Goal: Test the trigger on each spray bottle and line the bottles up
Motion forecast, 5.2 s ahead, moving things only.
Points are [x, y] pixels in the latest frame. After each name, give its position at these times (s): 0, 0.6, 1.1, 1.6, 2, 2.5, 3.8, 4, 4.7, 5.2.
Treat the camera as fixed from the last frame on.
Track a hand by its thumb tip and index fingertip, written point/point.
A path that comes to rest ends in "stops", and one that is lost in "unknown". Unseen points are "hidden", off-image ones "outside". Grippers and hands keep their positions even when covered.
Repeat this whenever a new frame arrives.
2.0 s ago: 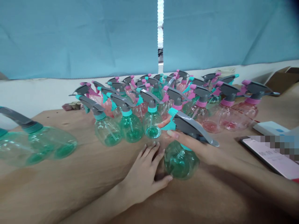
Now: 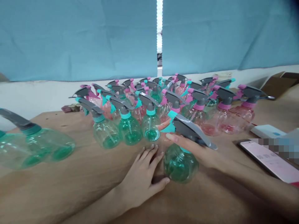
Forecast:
right hand: [168, 138]/[163, 131] [168, 137]/[163, 130] [168, 138]/[162, 129] [168, 136]/[162, 134] [170, 133]/[168, 138] [167, 137]/[163, 129] [169, 143]/[159, 128] [171, 146]/[160, 134] [180, 144]/[169, 140] [171, 141]/[161, 135]

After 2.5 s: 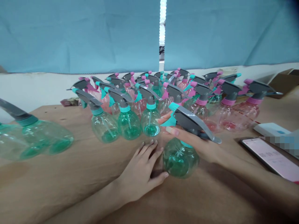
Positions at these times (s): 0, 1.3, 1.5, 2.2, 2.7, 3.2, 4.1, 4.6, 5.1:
green spray bottle with grey head: [182, 150] [181, 151] [181, 150] [183, 150] [181, 150] [182, 150] [182, 150] [185, 151] [176, 154]
right hand: [167, 131]/[163, 123] [169, 138]/[158, 122] [171, 140]/[159, 128] [181, 139]/[169, 134] [170, 136]/[160, 129] [174, 138]/[168, 141] [175, 139]/[167, 141] [181, 141]/[182, 143] unknown

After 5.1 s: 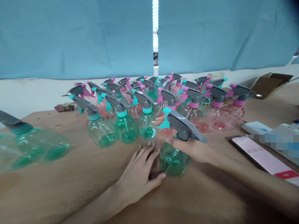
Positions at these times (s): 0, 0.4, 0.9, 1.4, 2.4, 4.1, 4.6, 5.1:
green spray bottle with grey head: [172, 154] [166, 157] [84, 196] [46, 169] [68, 141] [72, 134] stops
green spray bottle with grey head: [100, 128] [100, 128] [100, 128] [100, 128] [97, 132] [167, 149] stops
left hand: [163, 175]/[160, 151] [165, 179]/[156, 148] [109, 196]/[97, 168] [60, 178]/[45, 160] [80, 146]/[64, 133] unknown

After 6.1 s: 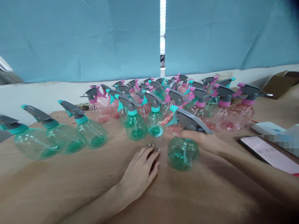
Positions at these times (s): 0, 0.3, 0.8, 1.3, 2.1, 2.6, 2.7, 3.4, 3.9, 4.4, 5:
green spray bottle with grey head: [184, 146] [189, 147] [189, 145] [190, 144] [189, 144] [189, 145] [189, 145] [190, 143] [188, 145] stops
left hand: [156, 162]/[161, 153] [160, 169]/[163, 156] stops
right hand: [174, 134]/[164, 118] [178, 133]/[172, 131] [177, 128]/[176, 129] [178, 127]/[177, 129] [175, 130]/[171, 127] [175, 130]/[173, 129] [175, 130]/[171, 124] [178, 123]/[186, 134] [177, 129]/[172, 127] [176, 130]/[172, 126] [176, 130]/[176, 132]

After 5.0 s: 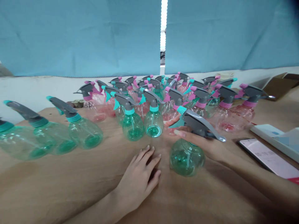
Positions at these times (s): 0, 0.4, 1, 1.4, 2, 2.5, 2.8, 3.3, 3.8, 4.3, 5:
right hand: [175, 133]/[175, 135] [176, 134]/[173, 129] [180, 132]/[180, 132] [180, 134]/[184, 134] [177, 130]/[172, 128] [178, 131]/[172, 124] [177, 131]/[169, 120] [177, 131]/[173, 131] [178, 131]/[175, 128] [181, 130]/[188, 136] [178, 127]/[172, 124]

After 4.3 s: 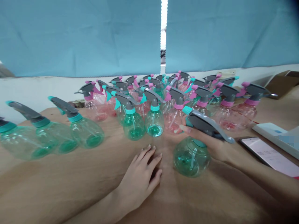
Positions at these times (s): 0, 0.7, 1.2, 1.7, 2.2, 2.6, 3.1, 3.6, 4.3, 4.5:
left hand: [158, 170]/[162, 157] [158, 170]/[162, 157] [159, 170]/[162, 157] [158, 170]/[162, 157] [159, 170]/[162, 157] [159, 169]/[162, 157] [158, 169]/[162, 156] [158, 168]/[161, 155] [150, 177]/[154, 162] [139, 193]/[146, 175]
right hand: [182, 129]/[190, 135] [180, 126]/[173, 123] [180, 127]/[173, 124] [181, 130]/[177, 127] [179, 128]/[182, 132] [181, 129]/[181, 131] [181, 128]/[185, 135] [177, 131]/[176, 122] [189, 154]/[186, 138] unknown

